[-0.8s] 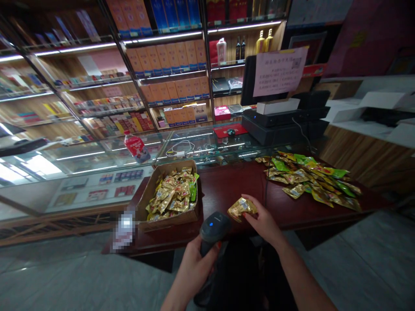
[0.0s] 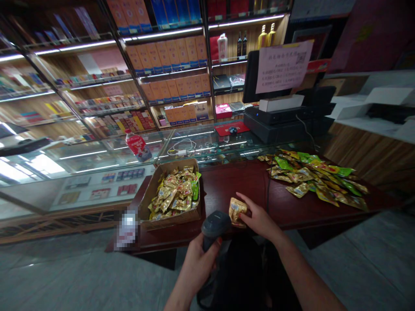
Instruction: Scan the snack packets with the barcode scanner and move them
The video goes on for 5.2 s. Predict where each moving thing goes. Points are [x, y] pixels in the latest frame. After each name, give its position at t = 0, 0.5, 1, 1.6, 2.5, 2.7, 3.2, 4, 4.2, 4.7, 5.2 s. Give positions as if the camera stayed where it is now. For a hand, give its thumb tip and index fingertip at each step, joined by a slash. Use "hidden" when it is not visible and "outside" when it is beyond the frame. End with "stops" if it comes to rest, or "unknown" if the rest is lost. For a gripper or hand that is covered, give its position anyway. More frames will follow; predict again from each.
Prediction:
black barcode scanner: [215, 227] [208, 227] [216, 223] [218, 229] [221, 216] [221, 216] [224, 212] [201, 225] [209, 221] [217, 222] [216, 227]
gold snack packet: hidden [276, 172] [272, 168] [241, 198] [243, 201] [243, 200] [242, 200] hidden hidden hidden hidden
gold snack packet: hidden hidden hidden [280, 177] [280, 177] [280, 177] [280, 177] [280, 177] [280, 177] [251, 187] [239, 198]
left hand: [222, 239]/[218, 245] [217, 237]/[210, 248] [225, 234]/[218, 242] [227, 241]/[222, 246] [229, 226]/[223, 236] [228, 226]/[222, 236] [230, 220]/[226, 228] [211, 234]/[206, 249] [219, 231]/[212, 245] [227, 231]/[220, 242] [226, 238]/[219, 248]
right hand: [242, 214]/[236, 193] [207, 184]/[206, 173] [256, 174]/[268, 169] [239, 201]/[244, 188] [241, 207]/[240, 191] [242, 207]/[240, 191] [241, 208]/[238, 192] [195, 183]/[197, 172] [242, 176]/[246, 172] [251, 193]/[246, 189] [241, 202]/[235, 191]

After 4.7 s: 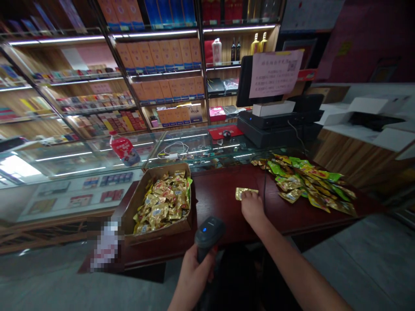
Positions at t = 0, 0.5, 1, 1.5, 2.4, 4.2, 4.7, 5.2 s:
black barcode scanner: [209, 235] [209, 242] [215, 230] [217, 228] [216, 225] hidden hidden [213, 240]
gold snack packet: [245, 194] [233, 206] [235, 207] [237, 207] [236, 209] hidden hidden hidden
gold snack packet: [258, 163] [258, 163] [258, 163] [258, 163] [258, 163] [258, 163] [238, 201] [243, 208]
left hand: [220, 246]/[212, 259] [219, 255]/[211, 266] [225, 243]/[218, 252] [227, 240]/[220, 250] [222, 237]/[218, 246] unknown
right hand: [245, 199]/[240, 196] [235, 210]/[229, 198] [237, 211]/[233, 199] [238, 210]/[235, 198] [238, 211]/[235, 201] [243, 187]/[243, 180] [238, 196]/[238, 192] [241, 211]/[243, 195]

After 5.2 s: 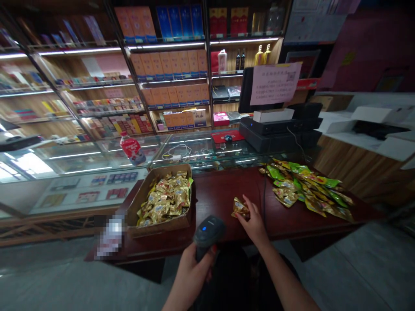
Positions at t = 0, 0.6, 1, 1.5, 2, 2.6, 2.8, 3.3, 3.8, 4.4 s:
black barcode scanner: [208, 234] [216, 227] [215, 227] [219, 220] [197, 231] [201, 229] [207, 228] [208, 232] [204, 230] [206, 223]
gold snack packet: [240, 208] [239, 208] [237, 208] [238, 209] [202, 200] hidden hidden hidden hidden hidden
gold snack packet: hidden hidden [282, 192] [282, 192] [282, 192] [282, 192] [279, 190] [238, 201] [230, 210] [227, 211]
left hand: [217, 248]/[211, 257] [225, 238]/[218, 248] [221, 237]/[217, 248] [225, 231]/[221, 237] [203, 243]/[200, 252] [209, 240]/[204, 249] [216, 238]/[209, 249] [217, 245]/[211, 254] [214, 241]/[208, 252] [214, 235]/[209, 249]
right hand: [238, 212]/[240, 197] [236, 213]/[237, 201] [236, 214]/[237, 201] [237, 214]/[237, 201] [205, 202]/[209, 187] [251, 194]/[260, 189] [268, 192]/[281, 187] [240, 209]/[237, 205] [231, 214]/[230, 200] [229, 218]/[230, 201]

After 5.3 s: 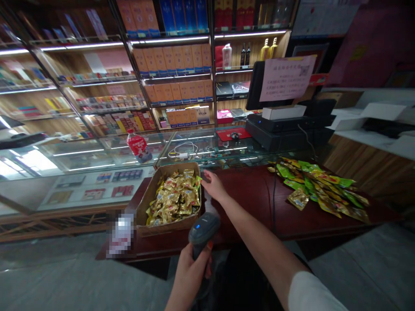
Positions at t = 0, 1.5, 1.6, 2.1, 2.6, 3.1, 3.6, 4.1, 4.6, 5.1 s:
black barcode scanner: [204, 232] [220, 240] [221, 240] [223, 228] [228, 221] [222, 221] [203, 228] [213, 231] [224, 235] [229, 233]
gold snack packet: [298, 200] [263, 206] [259, 197] [248, 204] [249, 204] [248, 203] hidden hidden hidden hidden
gold snack packet: [272, 169] [272, 169] [272, 169] [272, 169] [272, 169] [272, 169] [272, 169] [271, 169] [253, 204] [253, 211]
left hand: [214, 240]/[209, 260] [232, 255]/[225, 265] [233, 255]/[226, 265] [235, 239]/[228, 252] [237, 231]/[232, 245] [230, 232]/[225, 245] [212, 237]/[208, 256] unknown
right hand: [203, 181]/[205, 171] [262, 202]/[258, 199] [254, 198]/[253, 194] [246, 206]/[244, 195] [244, 207]/[245, 194] [246, 206]/[249, 192] [213, 172]/[214, 167] [258, 175]/[267, 171] [254, 205]/[255, 196] [254, 211]/[252, 198]

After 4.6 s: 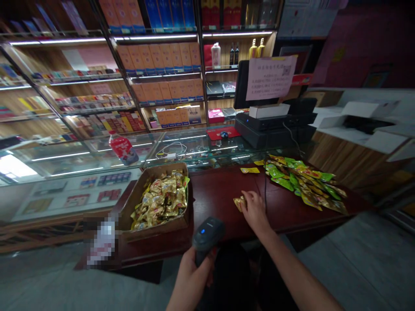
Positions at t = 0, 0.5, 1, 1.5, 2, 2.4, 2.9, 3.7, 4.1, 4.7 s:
black barcode scanner: [207, 237] [213, 235] [223, 228] [209, 232] [189, 233] [196, 231] [212, 243] [209, 234] [208, 231] [207, 229]
gold snack packet: [240, 203] [240, 210] [243, 212] [240, 206] hidden hidden hidden hidden hidden hidden
yellow snack packet: [250, 170] [250, 170] [250, 170] [250, 170] [250, 170] [241, 175] [239, 206] [224, 209] stops
left hand: [219, 250]/[211, 263] [222, 248]/[216, 259] [231, 238]/[224, 250] [217, 243]/[212, 255] [199, 243]/[193, 259] [206, 242]/[201, 254] [216, 263]/[215, 265] [214, 251]/[212, 254] [214, 242]/[211, 247] [213, 241]/[211, 245]
right hand: [242, 204]/[242, 195] [241, 209]/[240, 198] [242, 213]/[239, 198] [239, 204]/[241, 191] [215, 172]/[215, 167] [244, 178]/[243, 178] [235, 205]/[236, 194] [226, 212]/[225, 199] [224, 214]/[225, 199] [224, 215]/[224, 199]

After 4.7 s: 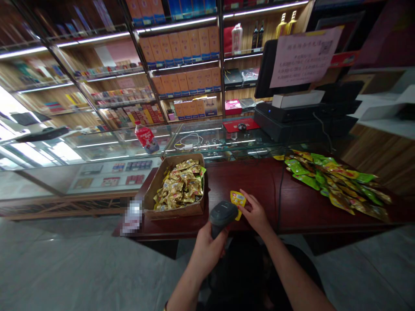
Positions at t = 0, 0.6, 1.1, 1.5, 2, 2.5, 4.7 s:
black barcode scanner: [222, 216] [202, 219] [211, 212] [218, 219] [223, 220] [227, 216] [213, 215]
yellow snack packet: [238, 201] [186, 176] stops
green snack packet: hidden [289, 164] [287, 160] [248, 182] [249, 202] [250, 200] [165, 183]
yellow snack packet: [279, 157] [279, 157] [279, 157] [279, 157] [279, 157] [279, 157] [260, 169]
left hand: [228, 227]/[225, 231] [211, 227]/[208, 241] [218, 218]/[214, 233] [227, 231]/[221, 239] [231, 234]/[225, 241] [235, 228]/[229, 236] [220, 224]/[216, 238]
right hand: [238, 205]/[239, 190] [199, 169]/[203, 157] [279, 166]/[293, 162] [253, 189]/[251, 186] [247, 202]/[247, 188] [252, 199]/[248, 190] [252, 179]/[252, 175]

